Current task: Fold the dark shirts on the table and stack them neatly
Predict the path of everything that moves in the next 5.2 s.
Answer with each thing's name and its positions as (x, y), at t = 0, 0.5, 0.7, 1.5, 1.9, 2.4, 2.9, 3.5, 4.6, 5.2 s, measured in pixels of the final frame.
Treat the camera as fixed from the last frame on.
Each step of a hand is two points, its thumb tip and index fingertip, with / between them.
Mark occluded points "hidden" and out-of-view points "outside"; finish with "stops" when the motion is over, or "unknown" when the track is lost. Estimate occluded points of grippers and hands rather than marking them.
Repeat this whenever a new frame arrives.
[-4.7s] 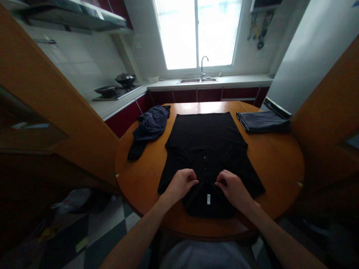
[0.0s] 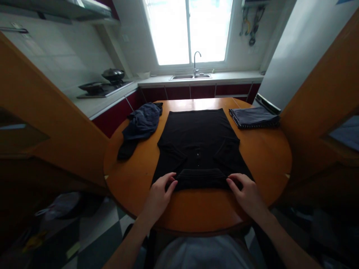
left hand: (175, 180)/(176, 175) (178, 177)/(183, 173) (186, 181)/(192, 171) (189, 203)/(184, 177) (173, 214)/(167, 190) (152, 203)/(152, 185) (161, 203)/(165, 189) (159, 203)/(164, 193) (178, 183)/(195, 174) (183, 174)/(191, 172)
right hand: (229, 179)/(228, 179) (222, 171)/(222, 171) (221, 175)/(219, 168) (229, 197)/(231, 174) (229, 199)/(233, 175) (271, 176)/(271, 160) (240, 185)/(239, 185) (242, 182)/(239, 182) (226, 180)/(211, 172) (223, 171)/(214, 169)

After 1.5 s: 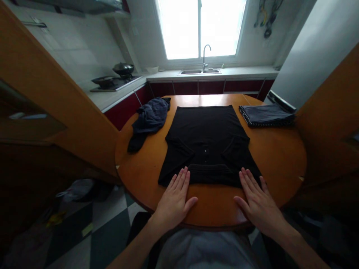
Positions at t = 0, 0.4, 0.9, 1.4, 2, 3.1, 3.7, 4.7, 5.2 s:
black polo shirt: (207, 143) (207, 144) (206, 143) (207, 143) (206, 143) (206, 142) (206, 138) (206, 134) (205, 132)
left hand: (195, 197)/(191, 172) (179, 206)/(174, 183) (159, 194)/(160, 177) (168, 195)/(173, 182) (167, 195)/(171, 186) (185, 177)/(202, 169) (190, 169)/(198, 167) (191, 150)/(191, 151) (195, 139)/(193, 142)
right hand: (235, 195)/(239, 173) (236, 197)/(241, 174) (283, 177)/(283, 161) (248, 184)/(246, 184) (250, 181)/(246, 181) (233, 178)/(218, 169) (231, 168)/(221, 166) (218, 147)/(220, 152) (219, 138)/(218, 142)

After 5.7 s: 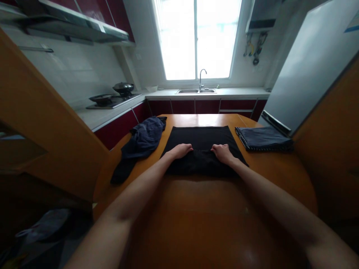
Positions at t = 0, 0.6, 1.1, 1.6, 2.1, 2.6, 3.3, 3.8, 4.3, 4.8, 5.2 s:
black polo shirt: (202, 150) (202, 148) (201, 150) (201, 150) (200, 186) (202, 185) (201, 185) (201, 185) (205, 186) (201, 184) (201, 183)
left hand: (193, 149)/(191, 151) (198, 145)/(200, 142) (181, 163)/(181, 152) (162, 170)/(161, 170) (140, 228)/(135, 233) (183, 178)/(182, 174) (180, 175)/(170, 181) (172, 171)/(175, 170) (169, 174)/(174, 173) (170, 180)/(167, 183) (170, 174)/(167, 178)
right hand: (212, 149)/(213, 151) (210, 144)/(210, 142) (222, 162)/(221, 154) (241, 171)/(238, 172) (265, 226)/(265, 233) (225, 181)/(224, 175) (228, 173)/(228, 177) (243, 167)/(241, 172) (242, 168)/(241, 173) (236, 171)/(236, 175) (235, 173)/(238, 179)

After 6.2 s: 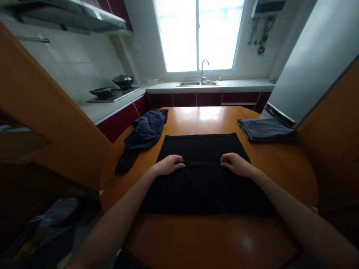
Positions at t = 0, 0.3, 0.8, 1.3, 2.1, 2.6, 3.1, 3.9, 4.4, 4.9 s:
left hand: (187, 166)/(182, 168) (183, 165)/(176, 170) (171, 172)/(167, 171) (175, 163)/(173, 160) (184, 164)/(185, 159) (189, 166)/(190, 158) (191, 188)/(188, 169) (148, 216)/(145, 211) (145, 217)/(143, 213) (140, 216)/(141, 219)
right hand: (221, 164)/(222, 166) (226, 165)/(228, 167) (238, 165)/(237, 165) (247, 157)/(244, 158) (250, 176)/(251, 178) (251, 162)/(248, 158) (231, 183)/(231, 168) (273, 211)/(272, 214) (274, 216)/(273, 220) (277, 221)/(278, 222)

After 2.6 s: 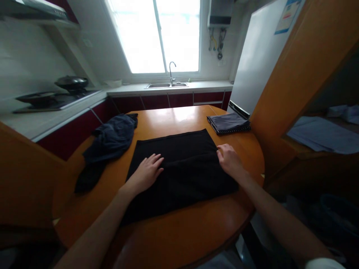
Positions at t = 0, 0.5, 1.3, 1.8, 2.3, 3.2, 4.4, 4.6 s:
left hand: (165, 167)/(165, 160) (168, 188)/(164, 170) (123, 229)/(120, 225) (119, 231)/(117, 229) (113, 232)/(115, 236) (173, 207)/(173, 187) (119, 241)/(122, 221) (112, 242)/(113, 224)
right hand: (217, 151)/(215, 149) (205, 173)/(204, 161) (236, 186)/(236, 189) (238, 189)/(238, 193) (240, 193)/(241, 194) (191, 199)/(189, 180) (235, 193)/(234, 173) (235, 191)/(234, 173)

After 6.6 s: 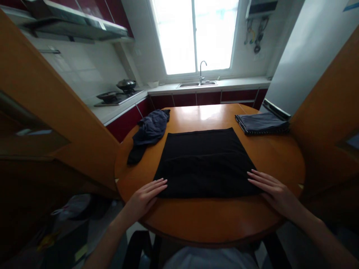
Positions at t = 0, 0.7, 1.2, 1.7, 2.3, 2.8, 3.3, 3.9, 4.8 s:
left hand: (156, 193)/(169, 186) (150, 179)/(151, 179) (172, 147)/(169, 150) (167, 143)/(167, 144) (191, 154)/(190, 145) (169, 146)/(168, 148) (169, 144)/(168, 146) (169, 144)/(170, 145) (202, 148)/(202, 140)
right hand: (261, 189)/(247, 180) (268, 168)/(265, 168) (231, 142)/(232, 142) (233, 139)/(234, 139) (222, 149)/(222, 140) (230, 138)/(229, 139) (231, 137)/(231, 139) (231, 137)/(231, 138) (202, 146)/(202, 141)

